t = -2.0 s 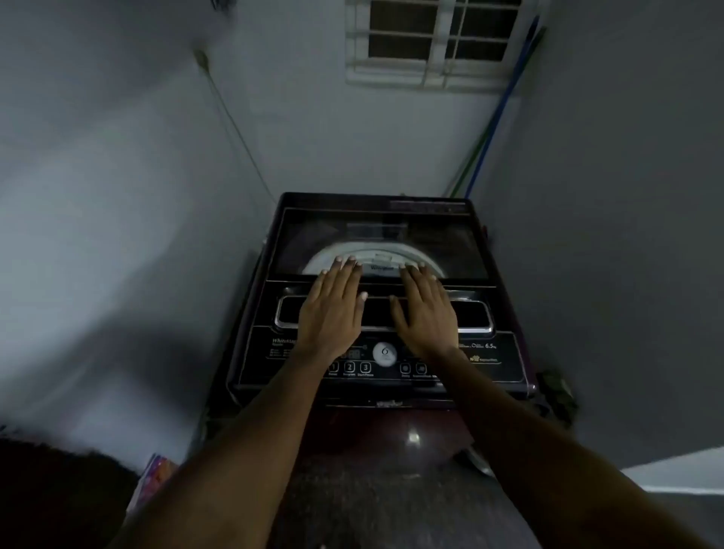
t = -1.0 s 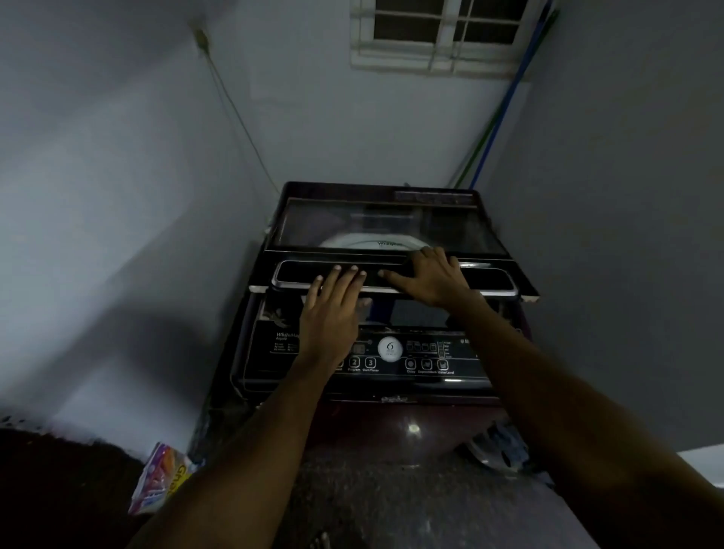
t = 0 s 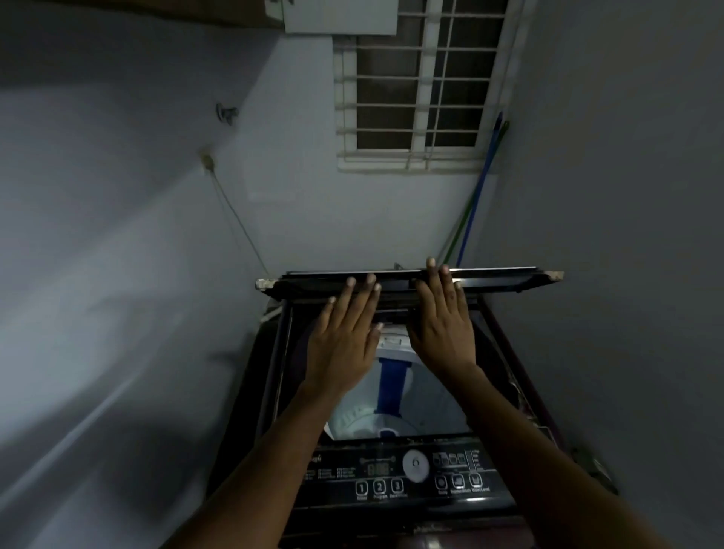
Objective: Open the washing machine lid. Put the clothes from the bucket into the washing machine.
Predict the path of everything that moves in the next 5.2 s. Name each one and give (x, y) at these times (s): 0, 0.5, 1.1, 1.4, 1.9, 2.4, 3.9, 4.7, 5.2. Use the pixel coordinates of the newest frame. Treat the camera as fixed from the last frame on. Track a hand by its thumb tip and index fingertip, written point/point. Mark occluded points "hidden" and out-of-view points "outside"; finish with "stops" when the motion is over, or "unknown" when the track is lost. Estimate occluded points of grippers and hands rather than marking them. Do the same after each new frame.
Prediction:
black glass washing machine lid: (402, 283) (392, 248) (389, 229) (385, 233) (385, 233) (377, 234) stops
left hand: (378, 322)/(370, 283) (365, 259)/(365, 208) (360, 215)/(361, 169) (363, 213)/(359, 169) (363, 215)/(358, 172) (357, 266)/(366, 254) (619, 492)/(589, 449) (656, 506)/(630, 476) (588, 504)/(573, 483)
right hand: (415, 314)/(419, 279) (406, 253)/(412, 202) (391, 212)/(398, 171) (386, 205)/(393, 167) (386, 210)/(394, 167) (403, 268)/(410, 230) (640, 499)/(630, 447) (690, 517)/(680, 483) (623, 524)/(616, 499)

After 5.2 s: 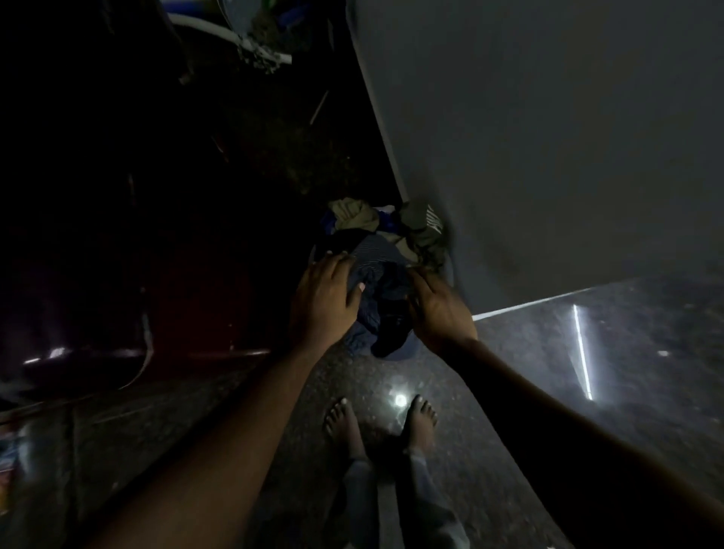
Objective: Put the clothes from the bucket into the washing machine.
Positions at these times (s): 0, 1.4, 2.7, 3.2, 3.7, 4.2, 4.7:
blue striped garment: (382, 297) (413, 182) outside outside outside outside outside
left hand: (359, 283)/(349, 259) (391, 130)/(411, 60) unknown
right hand: (408, 296)/(410, 265) (490, 174)/(526, 82) unknown

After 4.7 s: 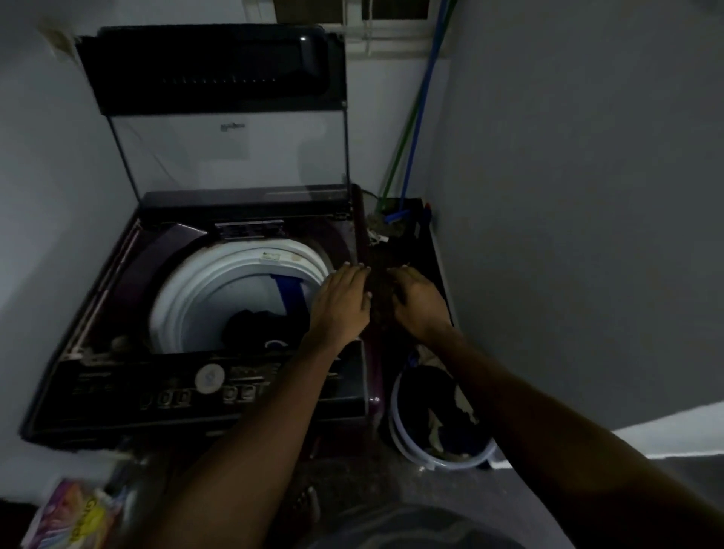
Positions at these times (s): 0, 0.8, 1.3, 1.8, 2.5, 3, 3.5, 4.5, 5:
olive green garment with white stripes: hidden hidden (485, 369) (478, 373) (503, 374) (505, 358) (472, 306) (421, 247) (288, 263)
left hand: (366, 289)/(365, 264) (470, 376)/(467, 353) (456, 389)/(455, 376) (446, 391)/(443, 374) (502, 389)/(497, 361) (498, 332)/(525, 321) (444, 283)/(460, 270) (415, 253)/(410, 212) (263, 264)/(267, 234)
right hand: (396, 296)/(388, 276) (508, 381)/(497, 362) (485, 404)/(484, 385) (483, 386)/(486, 379) (520, 383)/(509, 367) (513, 381)/(534, 344) (516, 314)/(508, 306) (446, 267)/(437, 264) (289, 260)/(287, 241)

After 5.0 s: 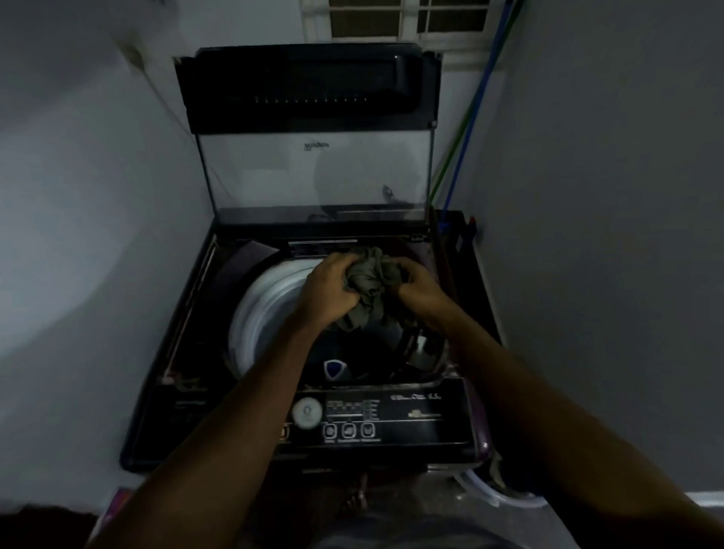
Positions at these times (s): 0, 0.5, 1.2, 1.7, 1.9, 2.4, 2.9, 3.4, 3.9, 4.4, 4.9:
olive green garment with white stripes: (371, 288) (338, 345) stops
dark navy garment: (528, 459) (528, 459) (528, 459) (528, 459) (528, 459) (528, 459) (505, 440) (540, 446) (581, 434) (638, 397) (681, 346)
left hand: (357, 291)/(359, 259) (313, 310)/(318, 274) (410, 318)/(412, 287) (555, 382)/(545, 342) (575, 404)/(565, 366) (539, 440)/(535, 414) (499, 450)/(498, 430) (530, 459)/(517, 424) (590, 444)/(557, 395) (639, 381)/(612, 338) outside/(722, 288)
right hand: (383, 288)/(379, 268) (372, 307)/(367, 294) (456, 313)/(444, 296) (578, 379)/(563, 366) (603, 405)/(587, 389) (568, 447)/(563, 432) (512, 458)/(520, 447) (570, 456)/(561, 436) (600, 427)/(602, 414) (671, 372)/(671, 357) (606, 420)/(609, 348)

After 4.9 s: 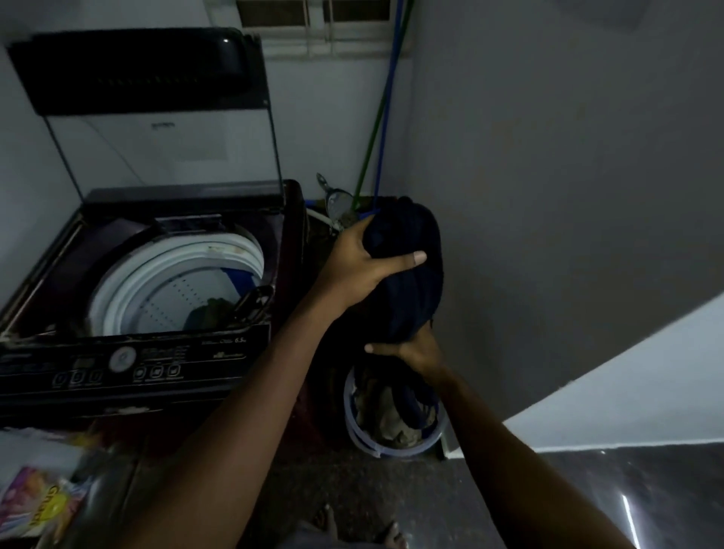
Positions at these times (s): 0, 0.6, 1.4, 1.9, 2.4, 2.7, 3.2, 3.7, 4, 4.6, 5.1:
dark navy garment: (404, 277) (372, 296) (265, 218) (204, 225) (208, 267) (204, 315) stops
left hand: (419, 255)/(404, 223) (330, 291)/(324, 223) (249, 209)/(217, 173) (153, 203)/(116, 174) (166, 262)/(151, 218) (181, 278)/(179, 251) (239, 275)/(241, 253) (350, 318)/(351, 293) (390, 349)/(387, 321) (398, 386)/(396, 368) (379, 399)/(380, 384)
right hand: (365, 346)/(398, 293) (378, 265)/(393, 254) (267, 218)/(269, 181) (239, 242)/(245, 223) (199, 281)/(211, 247) (224, 271)/(225, 258) (272, 265)/(270, 263) (379, 311)/(375, 307) (421, 344)/(415, 340) (431, 390)/(428, 381) (401, 407)/(397, 379)

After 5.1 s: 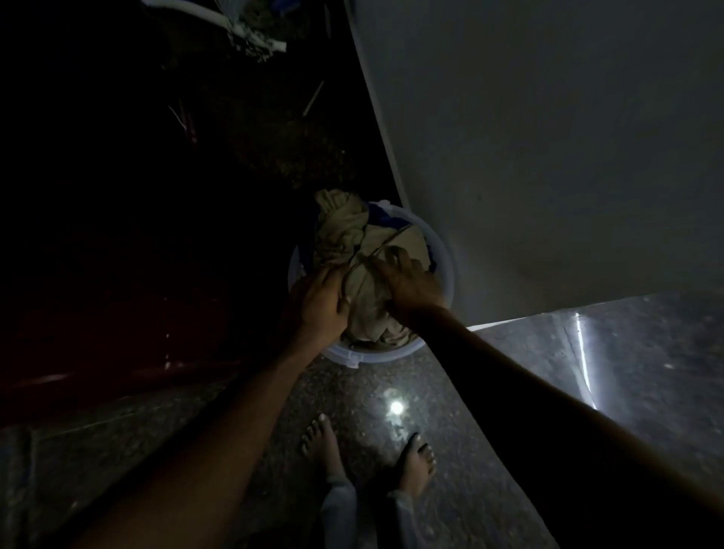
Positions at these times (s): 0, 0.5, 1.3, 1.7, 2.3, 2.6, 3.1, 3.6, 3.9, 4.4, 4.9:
khaki trousers: (371, 272) (372, 280) (425, 166) outside hidden hidden hidden hidden hidden hidden hidden
left hand: (345, 297)/(343, 272) (369, 325)/(345, 282) outside unknown
right hand: (384, 299)/(372, 257) (390, 288)/(383, 285) (377, 227)/(485, 75) outside unknown

